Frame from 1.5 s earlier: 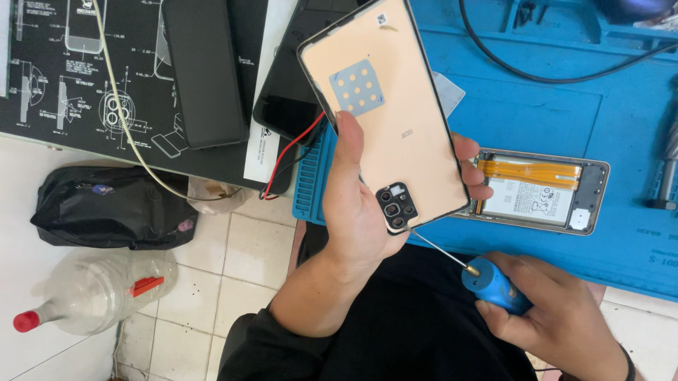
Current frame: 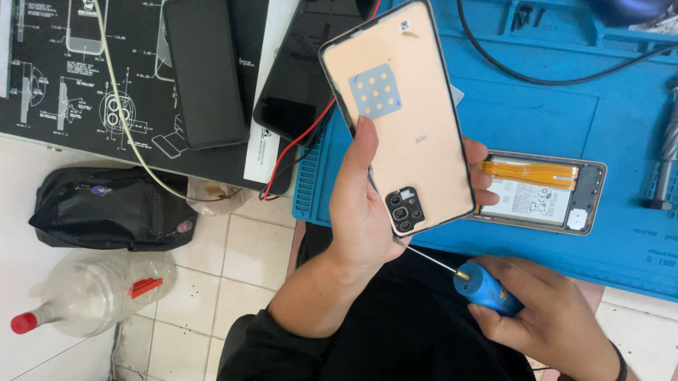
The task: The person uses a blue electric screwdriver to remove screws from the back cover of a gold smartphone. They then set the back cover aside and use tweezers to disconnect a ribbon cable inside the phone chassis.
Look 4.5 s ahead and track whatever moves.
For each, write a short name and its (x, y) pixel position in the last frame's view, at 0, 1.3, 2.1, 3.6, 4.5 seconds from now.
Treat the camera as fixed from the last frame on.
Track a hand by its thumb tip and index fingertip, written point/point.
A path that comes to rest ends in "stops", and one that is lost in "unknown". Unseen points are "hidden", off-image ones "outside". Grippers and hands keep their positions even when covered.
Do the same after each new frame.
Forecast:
gold phone back cover: (397, 119) (381, 116) (407, 81) (474, 47) (474, 47)
blue electric screwdriver: (485, 288) (489, 288) (533, 288) (573, 285) (593, 260)
left hand: (353, 123)/(444, 141) (338, 127)/(427, 127) (421, 87)/(417, 54) (424, 158)/(428, 126) (171, 172)/(158, 187)
right hand: (478, 312)/(485, 266) (480, 312)/(489, 268) (524, 319)/(527, 264) (570, 304)/(567, 253) (562, 280)/(542, 231)

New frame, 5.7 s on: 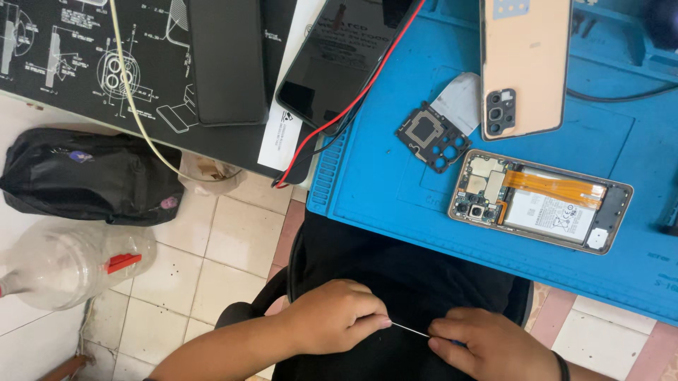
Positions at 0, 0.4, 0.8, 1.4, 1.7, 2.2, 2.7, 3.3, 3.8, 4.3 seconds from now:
gold phone back cover: (525, 55) (525, 55) (525, 55) (525, 55) (525, 55) (525, 55) (510, 41) (459, 287) (436, 351) (453, 326)
blue electric screwdriver: (450, 342) (430, 349) (488, 335) (482, 320) (481, 334) (491, 346) (513, 344) (535, 341) (520, 363) (537, 329)
left hand: (388, 328)/(380, 327) (367, 338)/(363, 339) (229, 236)/(224, 239) (178, 162)/(168, 150) (239, 229)/(250, 233) (495, 65)/(441, 4) (515, 41)/(509, 11) (457, 299)/(458, 245) (411, 301)/(420, 282) (257, 227)/(254, 223)
right hand: (433, 348)/(430, 341) (432, 358)/(429, 350) (477, 338)/(475, 332) (470, 321)/(471, 317) (480, 331)/(464, 327) (469, 359)/(457, 329) (489, 356)/(483, 328) (503, 332)/(507, 311) (484, 374)/(479, 360) (508, 347)/(503, 328)

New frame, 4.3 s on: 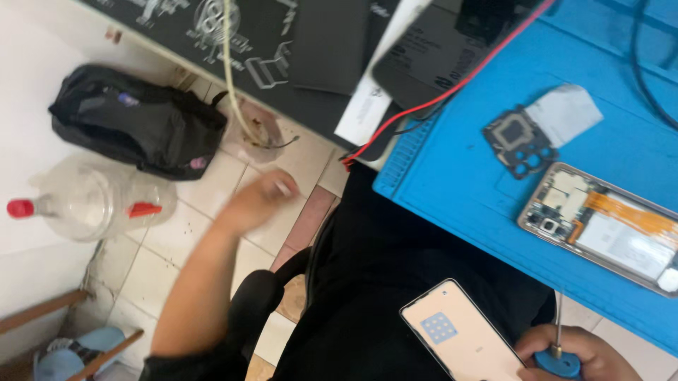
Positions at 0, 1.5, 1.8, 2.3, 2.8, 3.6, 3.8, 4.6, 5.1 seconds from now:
gold phone back cover: (464, 341) (420, 349) (419, 240) (401, 110) (428, 133) (460, 154) (462, 160) (478, 181) (478, 190)
blue electric screwdriver: (557, 362) (552, 366) outside (503, 361) (517, 335) (524, 328) (527, 327) (526, 326) (535, 325)
left hand: (294, 200)/(291, 196) (396, 346)/(403, 349) (389, 269)/(415, 271) (439, 202)/(463, 156) (438, 212)/(470, 179) (452, 217)/(487, 189) (449, 222)/(486, 195) (449, 234)/(480, 214) (443, 243)/(474, 225)
right hand: (522, 373)/(520, 354) (521, 373)/(514, 347) outside/(566, 360) (506, 370)/(475, 314) (512, 362)/(505, 293) (510, 349)/(520, 292) (511, 349)/(522, 293) (513, 348)/(525, 294) (518, 345)/(536, 295)

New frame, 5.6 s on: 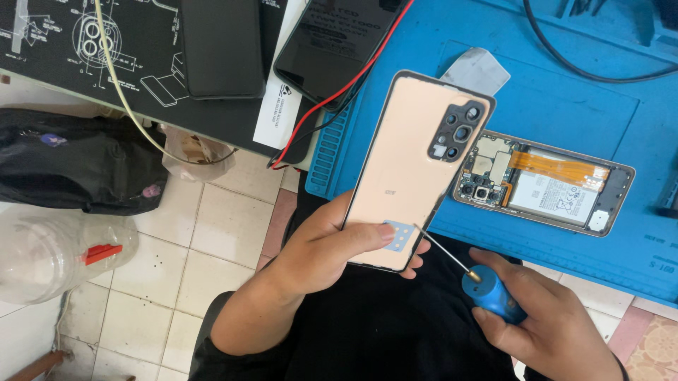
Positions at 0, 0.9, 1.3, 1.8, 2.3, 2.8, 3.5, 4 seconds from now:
gold phone back cover: (415, 170) (396, 168) (362, 169) (359, 170) (358, 173) (363, 175) (368, 176) (375, 180)
blue electric screwdriver: (490, 292) (486, 282) (453, 287) (437, 285) (435, 286) (439, 284) (439, 284) (447, 280)
left hand: (384, 231)/(412, 204) (387, 229)/(418, 195) (387, 228)/(409, 178) (420, 231)/(413, 186) (427, 231)/(419, 195) (423, 230)/(423, 197) (426, 228)/(426, 198) (427, 231)/(431, 202)
right hand: (480, 317)/(483, 259) (471, 305)/(480, 250) (441, 315)/(441, 248) (424, 306)/(429, 252) (424, 308)/(427, 255) (426, 304)/(432, 253) (426, 302)/(431, 253) (432, 296)/(446, 244)

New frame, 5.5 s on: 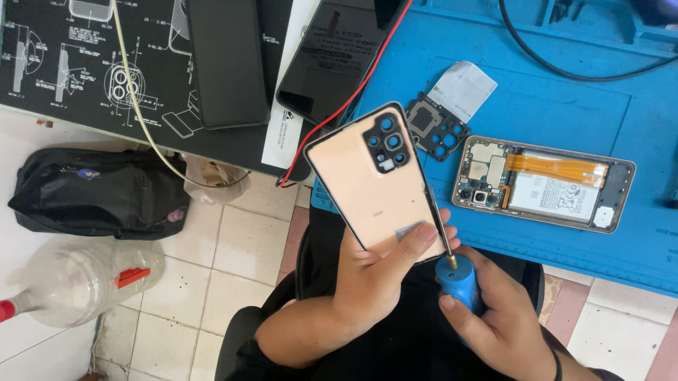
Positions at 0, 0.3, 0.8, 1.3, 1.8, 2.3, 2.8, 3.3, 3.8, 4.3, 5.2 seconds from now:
gold phone back cover: (377, 188) (384, 186) (382, 188) (377, 186) (379, 187) (374, 186) (377, 189) (374, 189) (376, 190) (399, 210) (497, 243)
blue electric screwdriver: (458, 282) (461, 284) (456, 284) (455, 285) (452, 285) (455, 283) (452, 283) (456, 283) (464, 283) (497, 288) outside
left hand: (427, 231)/(431, 204) (420, 227)/(434, 205) (416, 225)/(433, 203) (411, 222)/(428, 200) (411, 224)/(428, 202) (406, 222)/(423, 200) (407, 223)/(426, 203) (405, 223)/(420, 200) (406, 224)/(423, 200) (412, 240)/(437, 213) (497, 268)/(483, 198)
right hand: (445, 302)/(452, 247) (447, 301)/(456, 250) (442, 303)/(455, 253) (441, 304)/(453, 253) (439, 304)/(450, 252) (442, 303)/(453, 249) (441, 304)/(452, 249) (442, 303)/(454, 247) (451, 301)/(464, 248) (485, 306)/(490, 247) (653, 335)/outside

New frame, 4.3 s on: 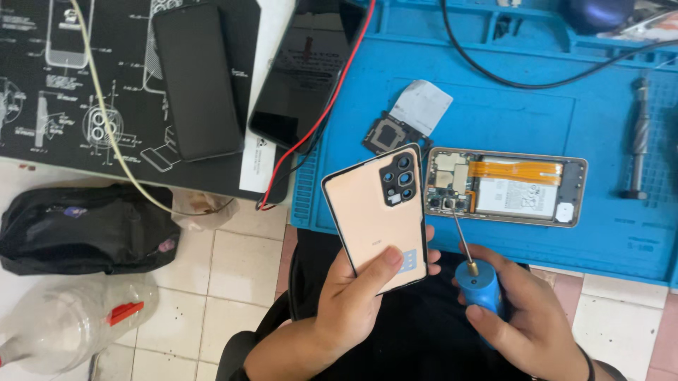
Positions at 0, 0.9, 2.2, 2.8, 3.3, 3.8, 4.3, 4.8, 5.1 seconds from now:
gold phone back cover: (376, 222) (466, 248) (469, 246) (471, 244) (472, 244) (461, 256) (411, 167) (470, 115) (515, 77)
blue electric screwdriver: (480, 289) (657, 302) (630, 305) (629, 305) (624, 309) (643, 308) (656, 299) (657, 335) (631, 339)
left hand: (390, 250)/(412, 222) (474, 269)/(457, 204) (475, 261)/(456, 199) (474, 261)/(458, 201) (475, 258)/(457, 198) (460, 278)/(444, 213) (413, 205)/(406, 139) unknown
right hand: (470, 308)/(470, 249) (631, 321)/(653, 273) (621, 327)/(638, 275) (619, 329)/(635, 276) (616, 333)/(629, 278) (620, 330)/(641, 280) (633, 309)/(646, 265) (639, 344)/(648, 296) (623, 353)/(620, 302)

